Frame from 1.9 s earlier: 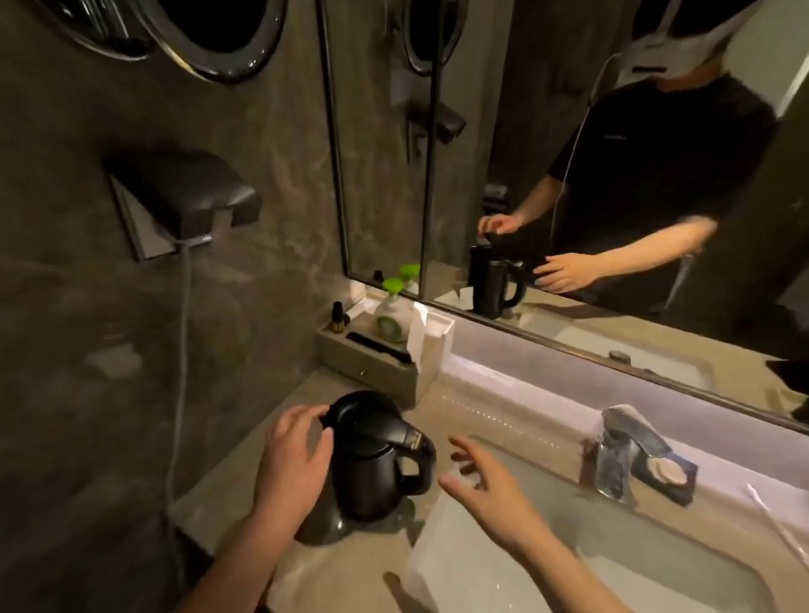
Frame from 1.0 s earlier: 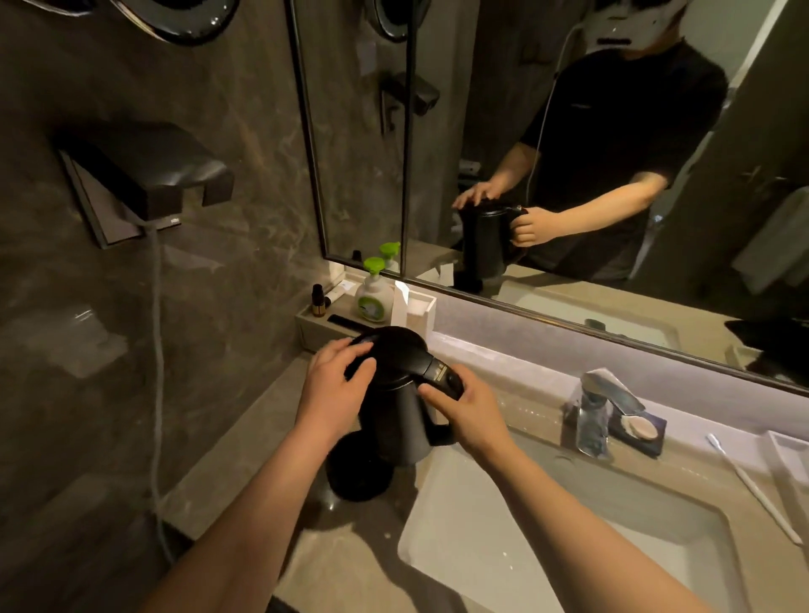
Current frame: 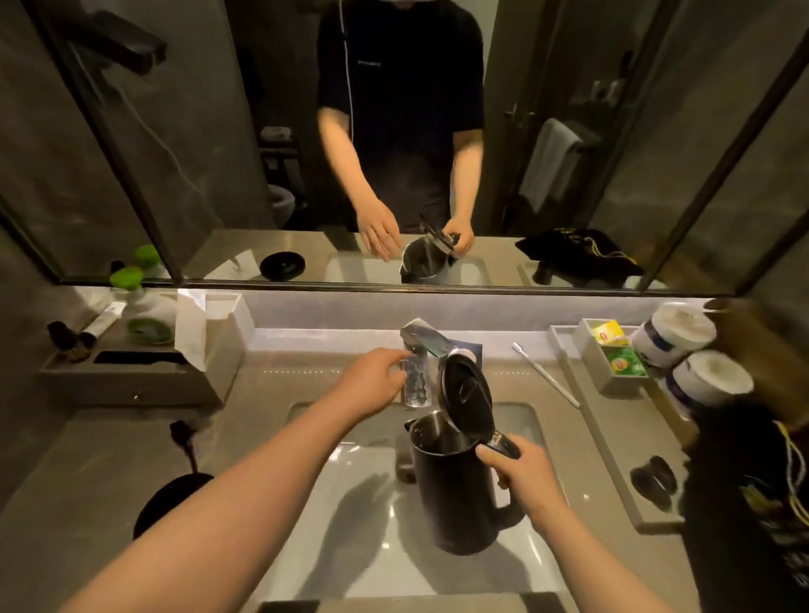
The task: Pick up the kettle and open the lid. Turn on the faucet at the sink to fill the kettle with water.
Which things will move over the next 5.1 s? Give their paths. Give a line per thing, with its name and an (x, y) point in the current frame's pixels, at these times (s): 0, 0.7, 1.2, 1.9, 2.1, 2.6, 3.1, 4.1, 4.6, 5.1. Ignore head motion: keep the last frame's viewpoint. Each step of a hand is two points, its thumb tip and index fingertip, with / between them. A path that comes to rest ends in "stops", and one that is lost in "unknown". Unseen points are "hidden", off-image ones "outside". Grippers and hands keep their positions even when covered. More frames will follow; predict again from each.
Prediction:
black electric kettle: (455, 474) (441, 445) (439, 444) (433, 445) (433, 447) (432, 450) stops
left hand: (403, 371)/(410, 353) (429, 378)/(442, 342) (438, 337)/(439, 330) (417, 354)/(429, 336) (417, 357)/(430, 336) (417, 360)/(431, 336) (415, 364)/(430, 336) stops
right hand: (478, 454)/(485, 457) (465, 428)/(472, 437) (464, 424)/(468, 431) (458, 427)/(463, 430) (457, 430)/(463, 433) (457, 430)/(463, 436) (456, 431)/(463, 441) (458, 432)/(467, 438) (460, 436)/(466, 440) (460, 438)/(468, 446)

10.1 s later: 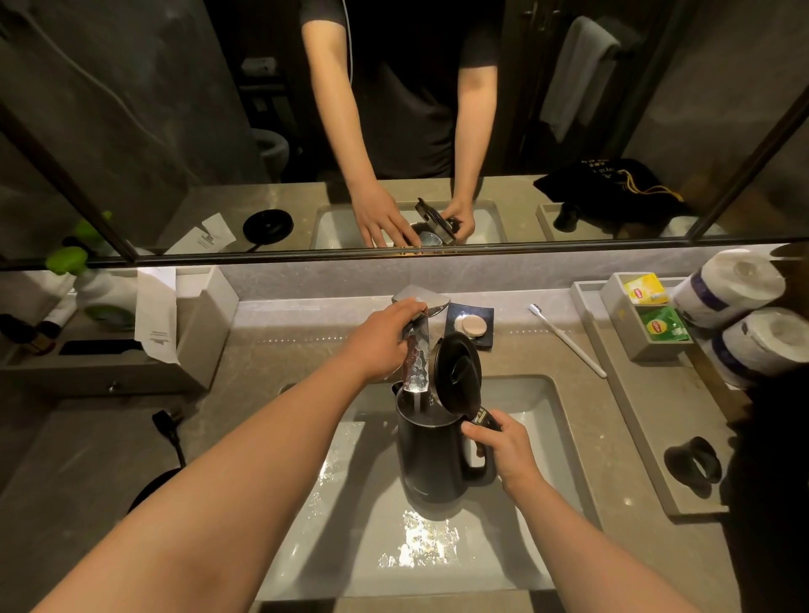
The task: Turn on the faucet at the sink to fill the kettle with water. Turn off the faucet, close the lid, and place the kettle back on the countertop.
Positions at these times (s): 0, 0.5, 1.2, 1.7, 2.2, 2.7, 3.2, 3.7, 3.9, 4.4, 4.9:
black electric kettle: (435, 442) (435, 441) (436, 439) (436, 440) (436, 440) (436, 444) (482, 464) (521, 454) (512, 442) (435, 445) (239, 475)
left hand: (408, 339)/(423, 300) (406, 339)/(424, 302) (408, 340)/(424, 303) (409, 341)/(421, 300) (400, 336)/(426, 301) (400, 347)/(435, 317) (482, 373)/(490, 339) (472, 370)/(492, 347) (453, 362)/(474, 330) (361, 375)/(352, 319) (139, 443)/(172, 416)
right hand: (463, 428)/(472, 433) (462, 428)/(470, 431) (464, 426)/(471, 430) (464, 428)/(471, 431) (463, 429)/(472, 433) (464, 433)/(475, 438) (511, 458)/(525, 461) (585, 452)/(583, 448) (589, 439)/(582, 427) (512, 436)/(509, 413) (291, 439)/(306, 419)

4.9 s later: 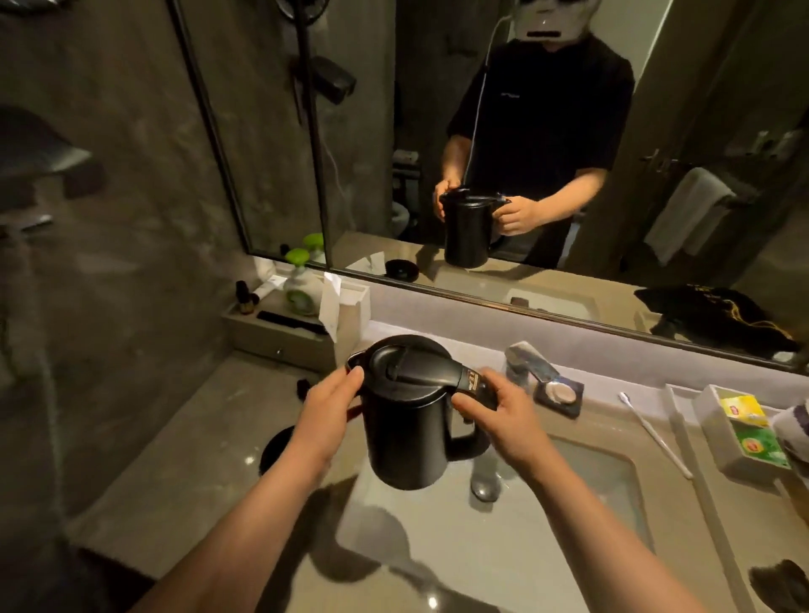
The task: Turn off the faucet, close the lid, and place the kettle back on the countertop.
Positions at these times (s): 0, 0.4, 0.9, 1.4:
black electric kettle: (410, 412) (291, 417) (274, 422) (279, 424)
left hand: (360, 369)/(379, 360) (245, 394)/(259, 382) (228, 402)/(239, 388) (237, 409)/(248, 393)
right hand: (451, 399)/(458, 391) (335, 401)/(337, 393) (312, 405)/(312, 391) (320, 412)/(320, 399)

